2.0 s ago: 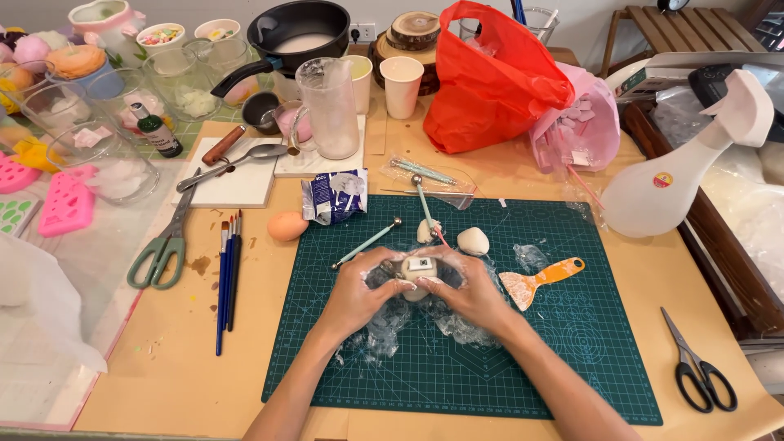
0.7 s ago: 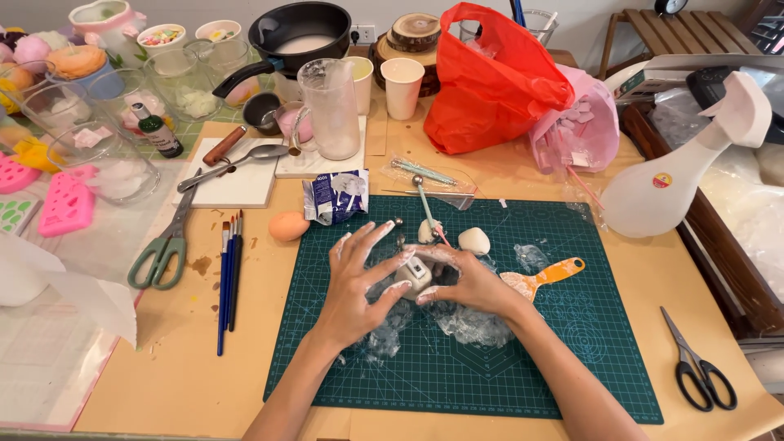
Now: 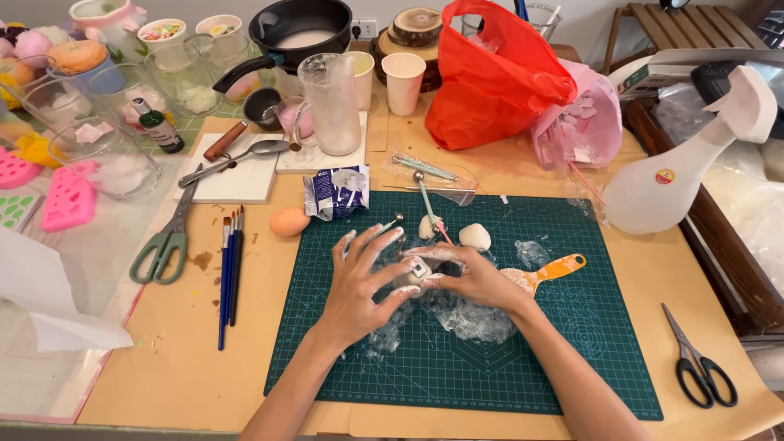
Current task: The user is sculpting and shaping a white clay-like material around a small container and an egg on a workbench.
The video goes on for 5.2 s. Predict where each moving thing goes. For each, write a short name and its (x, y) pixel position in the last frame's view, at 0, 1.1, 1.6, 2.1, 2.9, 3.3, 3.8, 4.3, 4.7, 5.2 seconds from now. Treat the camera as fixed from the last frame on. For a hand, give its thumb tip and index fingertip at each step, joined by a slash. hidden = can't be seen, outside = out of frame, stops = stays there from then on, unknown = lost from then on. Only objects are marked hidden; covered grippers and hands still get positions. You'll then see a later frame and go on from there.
left hand: (413, 294)/(415, 267) (420, 292)/(411, 269) (418, 292)/(395, 267) (414, 287)/(400, 265) (396, 266)/(391, 248) (397, 259)/(400, 243) (397, 264)/(395, 254) (399, 275)/(395, 261) stops
right hand: (425, 286)/(410, 254) (430, 281)/(420, 264) (418, 276)/(404, 257) (416, 275)/(405, 256) (417, 291)/(408, 248) (411, 289)/(404, 259) (402, 288)/(402, 259) (404, 283)/(401, 263) (404, 285)/(401, 263) (412, 291)/(408, 258)

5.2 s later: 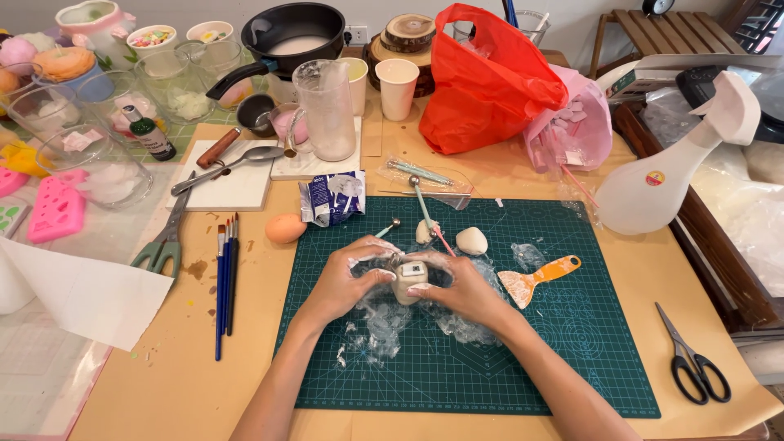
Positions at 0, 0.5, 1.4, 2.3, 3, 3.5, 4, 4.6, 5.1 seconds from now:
white clay-covered small container with key ring: (410, 281) (407, 282) (403, 283) (403, 272) (405, 267) (404, 268) (421, 249) (471, 228) (469, 242)
left hand: (392, 280)/(393, 259) (392, 288)/(387, 274) (387, 280)/(385, 274) (383, 267)/(396, 249) (398, 280)/(394, 244) (405, 298)/(398, 254) (420, 285)/(409, 241) (457, 250)/(456, 223) (459, 254)/(460, 240)
right hand: (410, 294)/(405, 262) (409, 289)/(403, 262) (389, 296)/(402, 262) (404, 283)/(405, 250) (406, 271)/(412, 246) (404, 282)/(407, 250) (417, 258)/(422, 228) (474, 213)/(453, 204) (461, 232)/(453, 224)

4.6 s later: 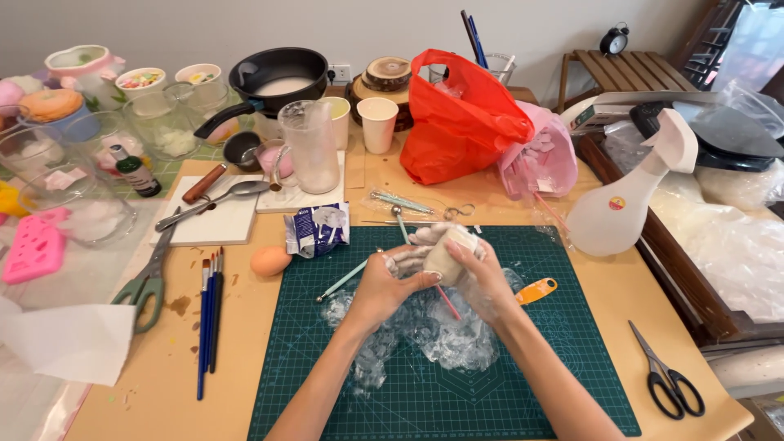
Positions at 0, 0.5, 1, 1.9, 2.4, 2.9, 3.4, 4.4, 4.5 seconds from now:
white clay-covered small container with key ring: (450, 255) (448, 268) (449, 269) (451, 265) (443, 270) (442, 264) (444, 255) stops
left hand: (438, 276)/(436, 250) (439, 280)/(440, 266) (436, 281)/(441, 271) (442, 285)/(436, 259) (439, 283)/(440, 265) (443, 287)/(442, 264) (441, 293)/(433, 244) (432, 280)/(427, 247) (431, 279)/(428, 245)
right hand: (452, 241)/(431, 232) (441, 258)/(433, 251) (441, 260)/(435, 256) (443, 249)/(433, 246) (438, 250)/(427, 255) (444, 251)/(429, 250) (455, 245)/(438, 246) (455, 247)/(432, 251) (457, 246)/(431, 251)

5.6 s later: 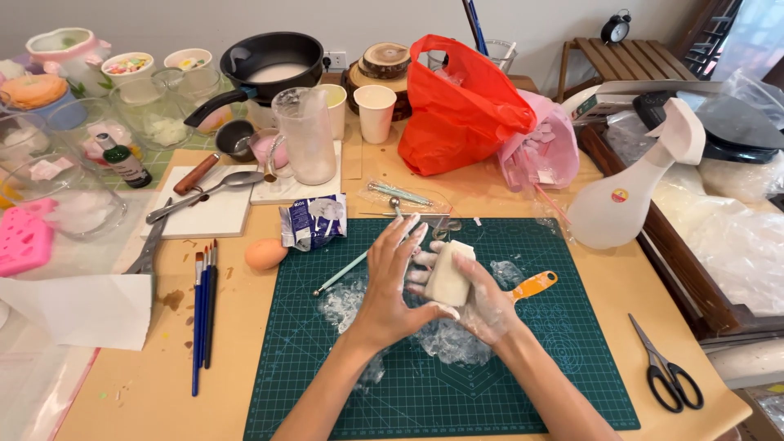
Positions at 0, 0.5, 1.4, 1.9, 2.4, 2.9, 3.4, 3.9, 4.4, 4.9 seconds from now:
white clay-covered small container with key ring: (450, 273) (438, 275) (452, 268) (433, 272) (438, 270) (402, 299) (375, 322) (377, 317) stops
left hand: (456, 315)/(423, 229) (422, 280)/(422, 259) (444, 291)/(431, 255) (442, 291)/(422, 260) (436, 293)/(426, 255) (377, 288)/(368, 266) (368, 304)/(370, 286) (373, 302)/(370, 285) (376, 304)/(373, 286) (373, 306)/(369, 280)
right hand: (459, 254)/(432, 244) (421, 304)/(424, 244) (422, 275)/(444, 254) (410, 288)/(427, 254) (420, 285)/(438, 246) (386, 324)/(394, 283) (389, 307)/(368, 299) (386, 304)/(365, 293) (370, 339)/(366, 301) (366, 339)/(362, 300)

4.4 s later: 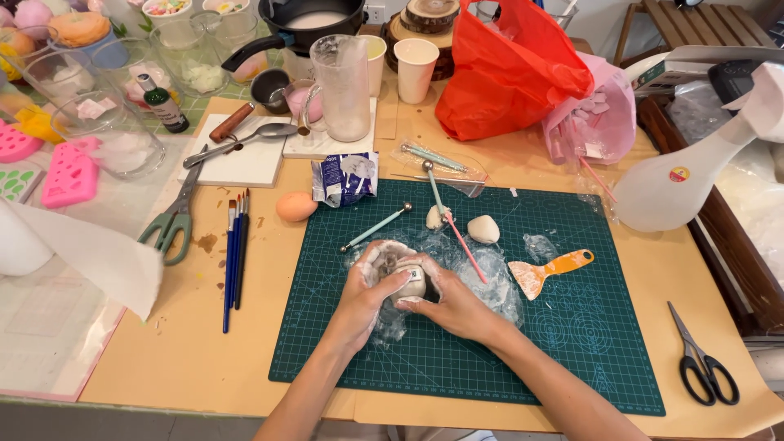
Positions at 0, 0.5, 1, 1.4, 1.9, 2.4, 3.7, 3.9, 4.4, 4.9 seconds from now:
left hand: (407, 274)/(405, 255) (404, 275)/(401, 249) (413, 275)/(407, 249) (412, 276)/(405, 248) (410, 275)/(404, 244) (409, 274)/(405, 243) (389, 285)/(388, 264) (395, 297)/(386, 275) (398, 298)/(389, 277) (392, 306)/(385, 286)
right hand: (398, 308)/(396, 269) (393, 307)/(392, 268) (395, 305)/(393, 268) (393, 304)/(393, 270) (391, 304)/(390, 268) (390, 303)/(389, 266) (404, 296)/(396, 271) (407, 296)/(396, 262) (411, 298)/(402, 268) (416, 295)/(406, 266)

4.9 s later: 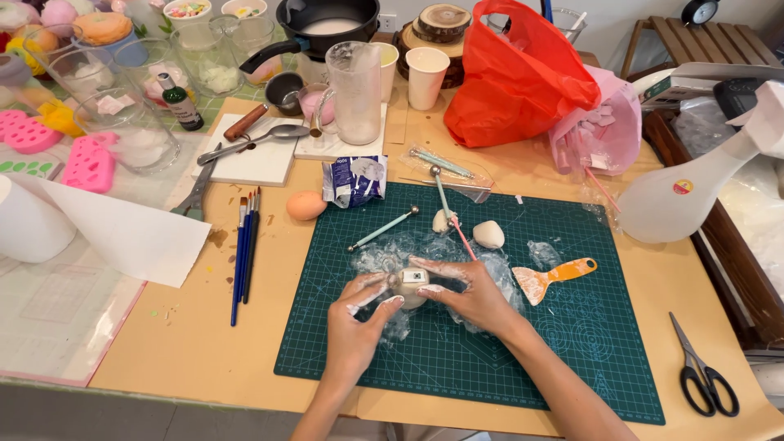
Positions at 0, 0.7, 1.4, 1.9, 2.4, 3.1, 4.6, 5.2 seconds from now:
white clay-covered small container with key ring: (412, 287) (410, 289) (412, 291) (410, 291) (414, 288) (431, 266) (528, 274) (441, 326)
left hand: (401, 302)/(393, 283) (400, 300)/(393, 278) (405, 298)/(399, 275) (403, 298)/(397, 268) (407, 298)/(400, 280) (440, 307)/(414, 257) (390, 291)/(385, 269) (411, 335)/(405, 312)
right hand: (423, 293)/(414, 264) (420, 295)/(409, 266) (429, 286)/(421, 270) (430, 296)/(421, 268) (415, 307)/(405, 269) (442, 257)/(436, 248) (521, 276)/(511, 253) (445, 357)/(438, 296)

